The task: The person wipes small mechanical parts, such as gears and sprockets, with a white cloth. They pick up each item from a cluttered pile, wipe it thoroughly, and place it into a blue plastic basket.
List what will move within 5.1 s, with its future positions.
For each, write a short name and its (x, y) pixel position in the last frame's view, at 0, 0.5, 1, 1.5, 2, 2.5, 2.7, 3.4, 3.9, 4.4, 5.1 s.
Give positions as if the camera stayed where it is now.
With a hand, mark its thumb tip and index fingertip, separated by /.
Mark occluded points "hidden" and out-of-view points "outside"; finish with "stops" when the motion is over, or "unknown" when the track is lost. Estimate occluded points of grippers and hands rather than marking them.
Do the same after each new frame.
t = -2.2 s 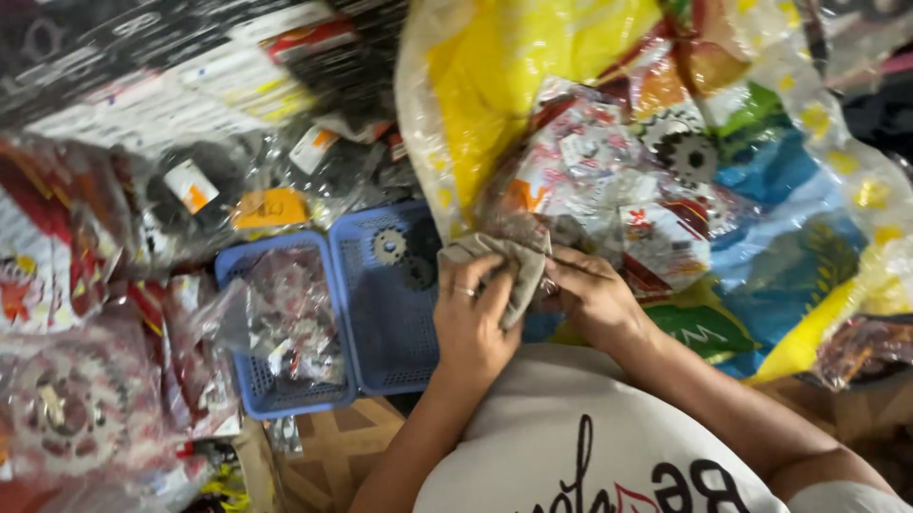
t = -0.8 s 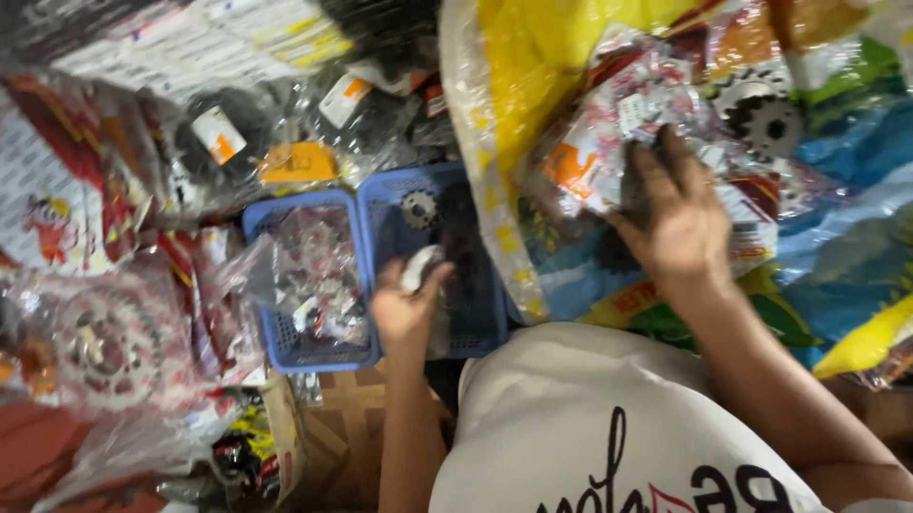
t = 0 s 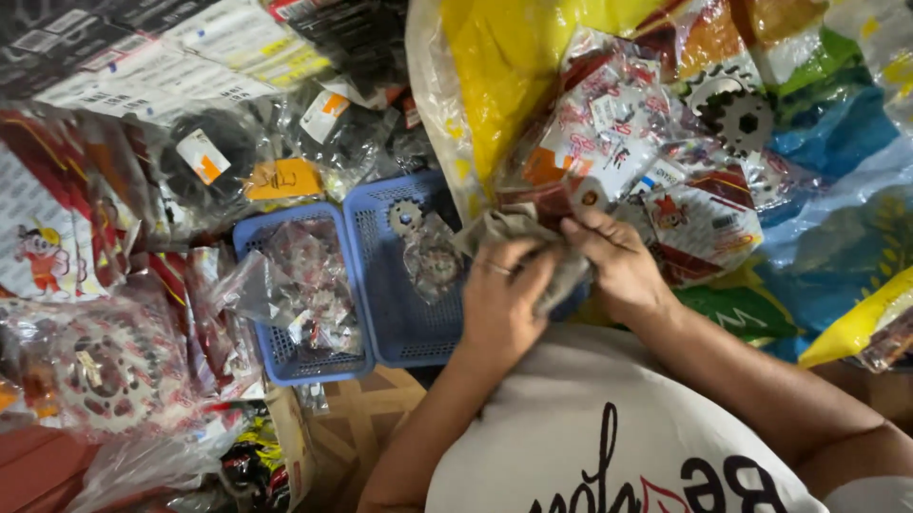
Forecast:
white wiping cloth: (525, 245) (416, 317) (418, 318) (573, 260) (544, 275) (538, 280) (440, 283) (494, 259) (613, 260) (536, 299) (415, 296)
small dark red part packet: (568, 200) (445, 281) (451, 295) stops
small black sprocket: hidden hidden (614, 256) (609, 237) (580, 279) (564, 279) (471, 278) (476, 283) stops
small silver sprocket: (743, 123) (743, 123) (743, 123) (743, 123) (743, 123) (743, 123) (743, 123) (725, 128) (646, 255) (557, 293) (433, 286)
small silver sprocket: (719, 95) (719, 95) (719, 95) (719, 95) (719, 95) (719, 95) (719, 95) (719, 95) (719, 95) (719, 95) (743, 174)
left hand: (545, 281)/(565, 251) (433, 317)/(427, 290) (413, 307)/(392, 297) (573, 279)/(590, 256) (569, 258)/(563, 235) (573, 301)/(560, 251) (484, 296)/(457, 264) (521, 263)/(502, 223) (620, 260)/(620, 225) (560, 314)/(548, 271) (439, 299)/(416, 273)
right hand: (574, 226)/(564, 226) (529, 306)/(521, 261) (639, 267)/(602, 225) (594, 237)/(592, 225) (588, 267)/(577, 245) (573, 288)/(579, 266) (640, 246)/(653, 233) (724, 161)/(731, 138) (649, 249)/(642, 240) (626, 240)/(622, 239) (715, 157)/(733, 145)

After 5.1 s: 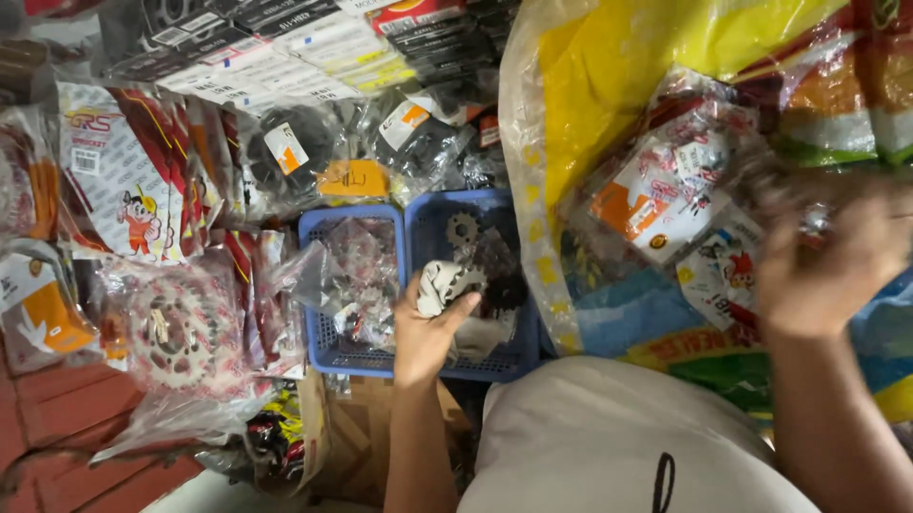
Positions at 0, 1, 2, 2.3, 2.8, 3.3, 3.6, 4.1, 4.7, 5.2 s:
white wiping cloth: (451, 292) (648, 303) (699, 263) (773, 249) (712, 221) (752, 278) (686, 213) (697, 234) (742, 250) (473, 267)
small silver sprocket: (468, 285) (527, 262) stops
small silver sprocket: (813, 217) (688, 308) hidden hidden (503, 308) stops
red and white mascot sprocket packet: (730, 278) (730, 278) (726, 300) (752, 273) (749, 267) (770, 279) (737, 264) (722, 266) (774, 274) (496, 275)
blue and white sprocket packet: (709, 254) (709, 254) (709, 254) hidden hidden hidden hidden hidden hidden (743, 243)
left hand: (475, 299)/(455, 269) (668, 333)/(685, 285) (716, 279)/(713, 235) (772, 266)/(795, 223) (736, 254)/(754, 236) (739, 287)/(775, 259) (713, 250)/(692, 202) (691, 243)/(711, 224) (715, 272)/(763, 237) (477, 282)/(470, 251)
right hand: (783, 196)/(806, 186) (706, 316)/(710, 296) (719, 308)/(742, 288) (756, 263)/(758, 260) (768, 270)/(762, 272) (798, 258)/(773, 261) (731, 288)/(747, 288) (726, 283)/(727, 285) (761, 274)/(753, 259) (752, 273)/(788, 245)

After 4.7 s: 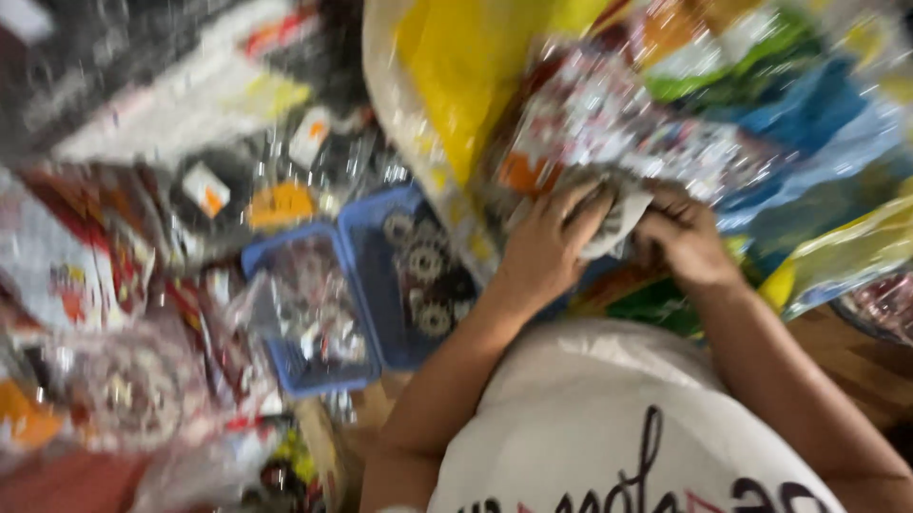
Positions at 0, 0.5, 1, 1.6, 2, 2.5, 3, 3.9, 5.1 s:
white wiping cloth: (599, 209) (376, 299) (530, 240) (622, 250) (557, 251) (590, 210) (575, 222) (417, 269) (574, 173)
red and white mascot sprocket packet: (638, 221) (398, 300) (446, 317) stops
blue and white sprocket packet: hidden (599, 200) (618, 213) (637, 207) (632, 227) (632, 217) (614, 230) (456, 259) (411, 253)
clear red-printed sprocket packet: hidden hidden hidden hidden hidden hidden hidden (660, 195) (628, 188)
left hand: (587, 235)/(608, 194) (384, 313)/(368, 284) (540, 248)/(539, 218) (602, 289)/(624, 265) (571, 260)/(570, 233) (589, 257)/(594, 217) (597, 265)/(589, 221) (436, 280)/(420, 271) (601, 225)/(594, 163)
right hand: (631, 222)/(622, 210) (623, 224)/(643, 189) (630, 246)/(664, 201) (652, 224)/(651, 220) (639, 220)/(631, 203) (614, 229)/(616, 249) (606, 221)/(610, 241) (619, 215)/(623, 201) (601, 204)/(610, 202)

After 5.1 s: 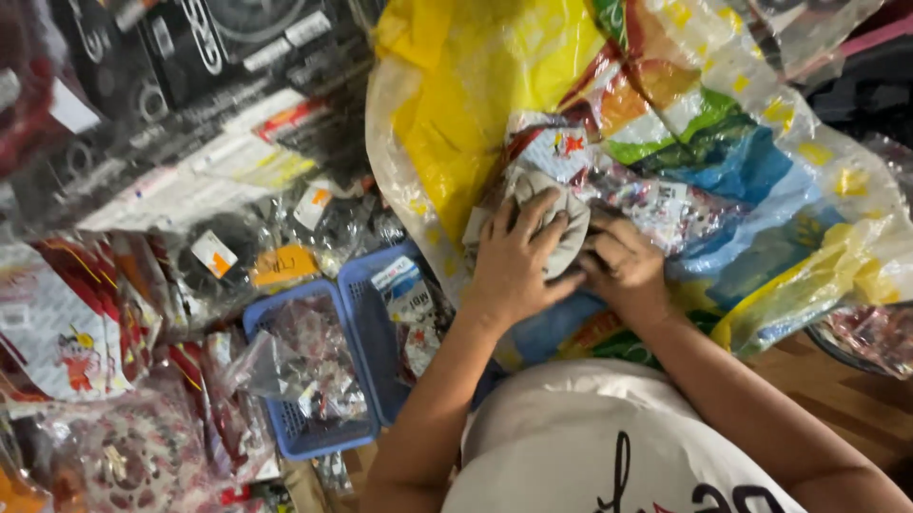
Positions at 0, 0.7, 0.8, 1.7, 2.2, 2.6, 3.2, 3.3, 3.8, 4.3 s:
white wiping cloth: (551, 221) (541, 228) (538, 226) (537, 269) (564, 259) (484, 286) (396, 310) (403, 316) (515, 197) (524, 213)
clear red-printed sprocket packet: (578, 235) (630, 171) (649, 154) (640, 247) (632, 217) (533, 296) (400, 341) (374, 383) stops
orange and white sprocket packet: (533, 218) (533, 218) (533, 218) (533, 218) (533, 218) (533, 218) (533, 218) (533, 218) (533, 218) (542, 241)
left hand: (575, 268)/(567, 213) (561, 263)/(555, 219) (563, 260)/(555, 216) (532, 276)/(541, 247) (572, 296)/(579, 261) (519, 292)/(496, 260) (422, 316)/(396, 314) (427, 313)/(398, 309) (533, 225)/(516, 171) (543, 240)/(525, 188)
right hand: (575, 249)/(583, 248) (575, 268)/(573, 224) (574, 263)/(573, 220) (584, 268)/(585, 259) (586, 232)/(581, 233) (573, 265)/(584, 276) (589, 288)/(582, 270) (596, 289)/(591, 271) (558, 225)/(577, 174) (566, 218)/(573, 211)

